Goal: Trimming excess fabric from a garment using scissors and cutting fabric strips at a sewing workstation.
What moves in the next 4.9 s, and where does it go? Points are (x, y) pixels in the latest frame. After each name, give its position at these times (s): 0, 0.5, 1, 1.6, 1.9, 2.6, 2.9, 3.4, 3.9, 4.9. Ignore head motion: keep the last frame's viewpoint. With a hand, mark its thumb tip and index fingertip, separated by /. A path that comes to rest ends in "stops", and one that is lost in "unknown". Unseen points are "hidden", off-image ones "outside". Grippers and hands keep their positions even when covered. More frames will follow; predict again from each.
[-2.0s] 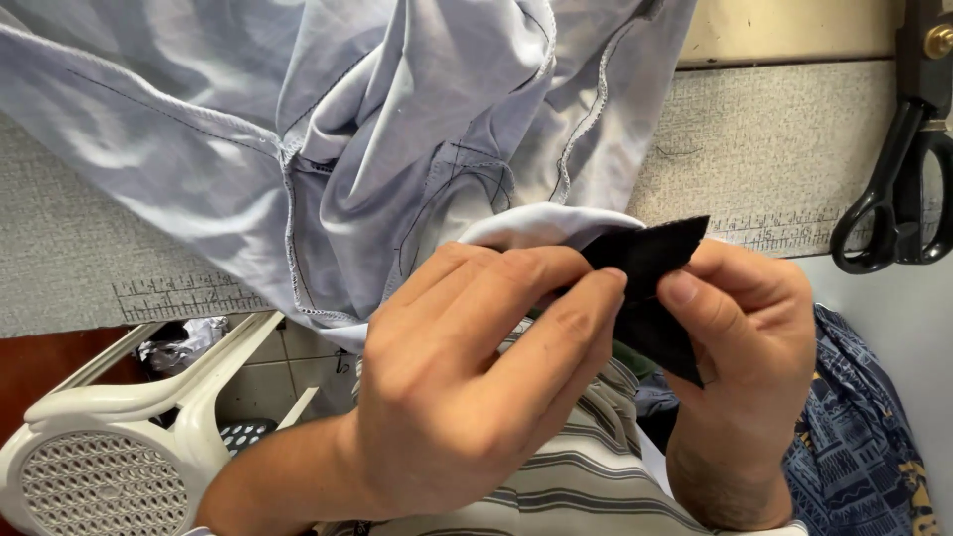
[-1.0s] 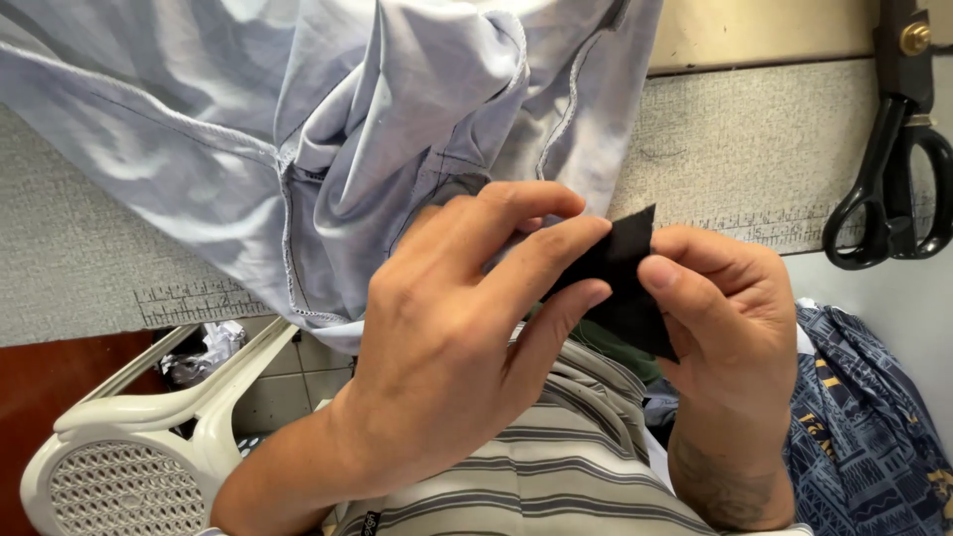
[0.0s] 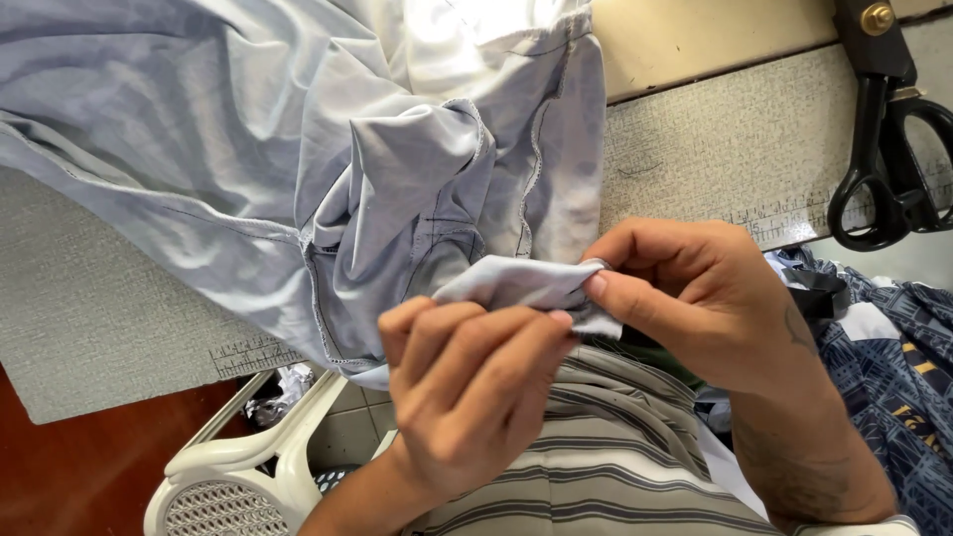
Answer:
pale blue inside-out shorts with black lining: (365, 201) (366, 203) (356, 200) (357, 193) (302, 142) (324, 158) (319, 163) (324, 172) (318, 185) (309, 187)
left hand: (561, 340)/(562, 322) (566, 328)/(559, 325) (547, 268)/(548, 300) (546, 302)/(554, 325) (506, 349)/(505, 391) (559, 232)/(537, 240) (530, 232)/(512, 249) (560, 279)/(515, 263) (554, 285)/(539, 276) (533, 321)/(515, 288)
right hand: (594, 281)/(584, 295) (592, 256)/(593, 294) (564, 257)/(591, 300) (573, 252)/(587, 287) (589, 244)/(586, 262) (591, 249)/(587, 207) (589, 261)/(584, 227) (581, 262)/(575, 200) (591, 300)/(602, 224) (561, 303)/(594, 215)

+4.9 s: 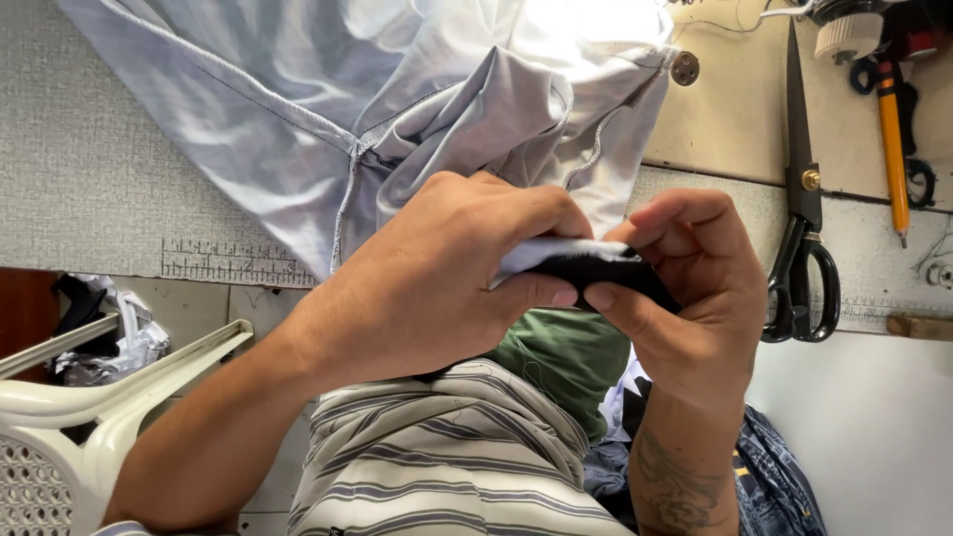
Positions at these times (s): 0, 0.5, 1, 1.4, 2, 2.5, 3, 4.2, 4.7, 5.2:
pale blue inside-out shorts with black lining: (417, 104) (434, 109) (449, 115) (449, 126) (429, 173) (424, 175) (432, 165) (457, 155) (464, 154) (450, 154)
left hand: (573, 295)/(577, 258) (619, 303)/(614, 297) (588, 371)/(592, 370) (575, 370)/(588, 372) (571, 384)/(592, 374) (579, 383)/(587, 379) (611, 333)/(662, 325) (634, 334)/(627, 332) (651, 317)/(653, 323) (606, 322)/(603, 312)
right hand: (596, 289)/(642, 227) (596, 318)/(662, 263) (628, 358)/(615, 354) (607, 341)/(649, 337) (659, 365)/(649, 371) (624, 383)/(621, 363) (623, 383)/(622, 381) (616, 360)/(627, 364) (630, 360)/(638, 362) (608, 348)/(611, 335)

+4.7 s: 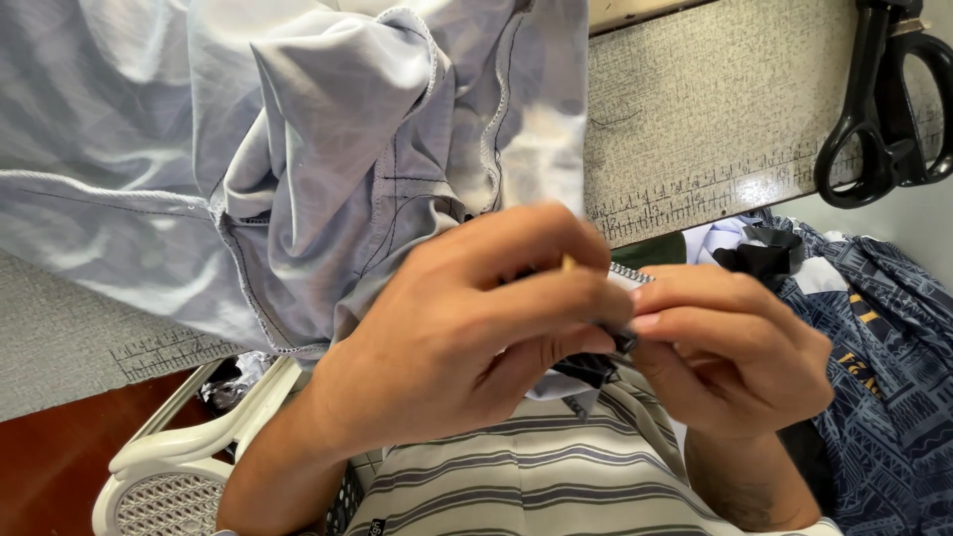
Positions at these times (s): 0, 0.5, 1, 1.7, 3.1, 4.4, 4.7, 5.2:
pale blue inside-out shorts with black lining: (305, 167) (294, 172) (285, 172) (280, 187) (296, 159) (307, 185) stops
left hand: (609, 315)/(623, 310) (561, 324)/(557, 307) (569, 341)/(549, 286) (579, 326)/(552, 377) (570, 334)/(591, 323) (560, 329)/(566, 325) (571, 319)/(570, 336) (603, 290)/(602, 309)
right hand: (636, 325)/(648, 324) (600, 321)/(604, 299) (615, 301)/(593, 303) (588, 333)/(584, 317) (669, 298)/(725, 214) (655, 317)/(642, 301) (656, 316)/(652, 296) (649, 292)/(657, 305)

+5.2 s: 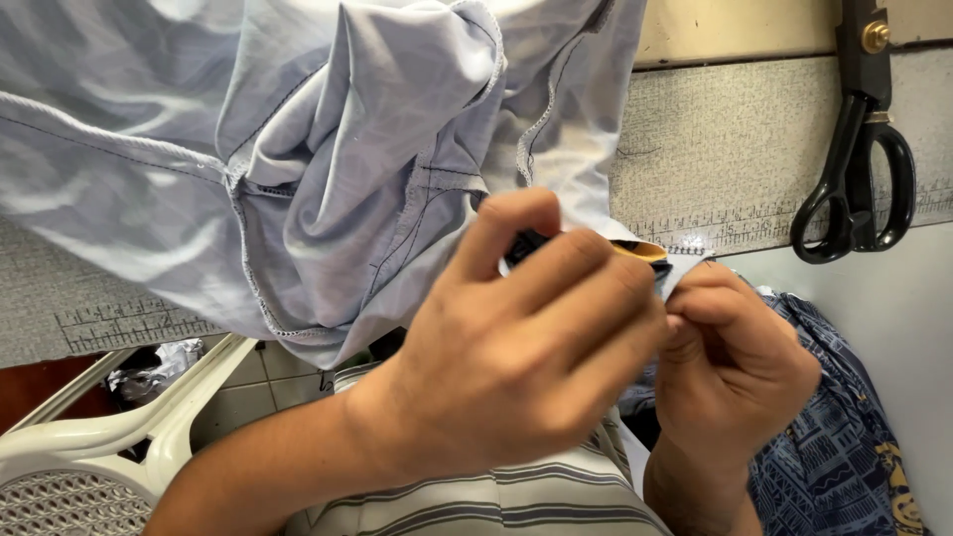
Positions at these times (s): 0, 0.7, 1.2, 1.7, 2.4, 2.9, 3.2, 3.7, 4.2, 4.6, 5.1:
pale blue inside-out shorts with black lining: (335, 153) (330, 149) (328, 146) (286, 77) (148, 11) (53, 19) (114, 40) (99, 33) (99, 24) (76, 3) (316, 51)
left hand: (652, 292)/(633, 314) (659, 287)/(623, 328) (618, 285)/(614, 294) (507, 202)/(506, 232) (612, 349)/(602, 294) (665, 468)/(591, 387) (601, 476)/(523, 322) (543, 375)/(514, 369) (535, 391)/(535, 367) (515, 424)/(538, 404) (639, 328)/(647, 342)
right hand: (658, 308)/(656, 323) (657, 305)/(651, 312) (673, 284)/(658, 284) (693, 287)/(690, 298) (666, 298)/(638, 299) (629, 324)/(598, 299) (577, 298)/(587, 285) (561, 309)/(584, 304) (566, 320)/(577, 285) (578, 358)/(587, 323) (728, 388)/(655, 318)

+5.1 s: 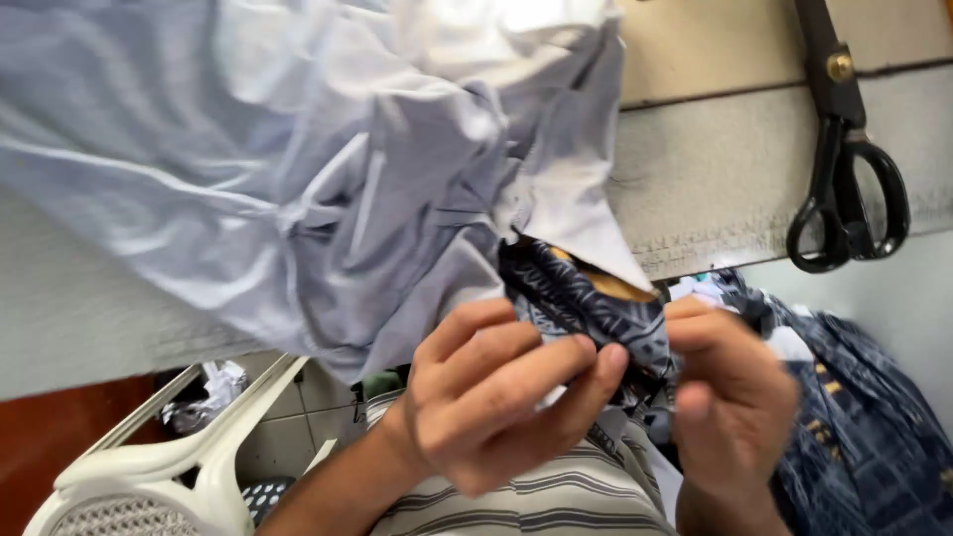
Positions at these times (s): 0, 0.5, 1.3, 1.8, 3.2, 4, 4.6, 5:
pale blue inside-out shorts with black lining: (357, 171) (364, 205) (371, 206) (374, 208) (368, 232) (368, 227) stops
left hand: (609, 354)/(615, 365) (600, 379)/(617, 368) (527, 289)/(514, 303) (596, 315)/(587, 321) (520, 291)/(523, 314) (584, 335)/(589, 346) (575, 324)/(573, 330) (594, 324)/(585, 331)
right hand: (691, 402)/(644, 348) (663, 358)/(629, 350) (667, 357)/(657, 356) (632, 387)/(650, 295) (666, 325)/(639, 316) (638, 363)/(645, 356) (643, 365)/(674, 356) (646, 356)/(661, 352)

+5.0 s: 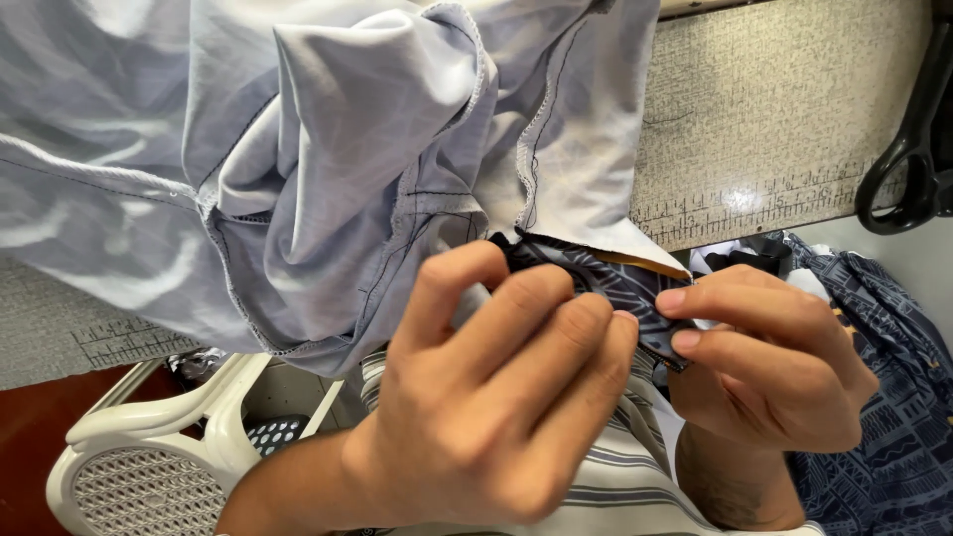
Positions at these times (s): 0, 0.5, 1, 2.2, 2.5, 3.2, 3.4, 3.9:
pale blue inside-out shorts with black lining: (298, 167) (304, 164) (292, 143) (285, 131) (282, 131) (282, 142) (269, 133) (68, 98)
left hand: (630, 333)/(609, 330) (634, 339)/(622, 331) (688, 359)/(705, 253) (692, 349)/(654, 332) (635, 358)/(638, 289) (650, 340)/(612, 307) (634, 303)/(582, 284) (396, 78)/(414, 55)
right hand: (680, 345)/(697, 338) (686, 354)/(692, 357) (701, 348)/(747, 301) (648, 352)/(669, 331) (652, 310)/(669, 290) (670, 296)/(679, 265) (651, 271)/(669, 257) (569, 207)/(623, 177)

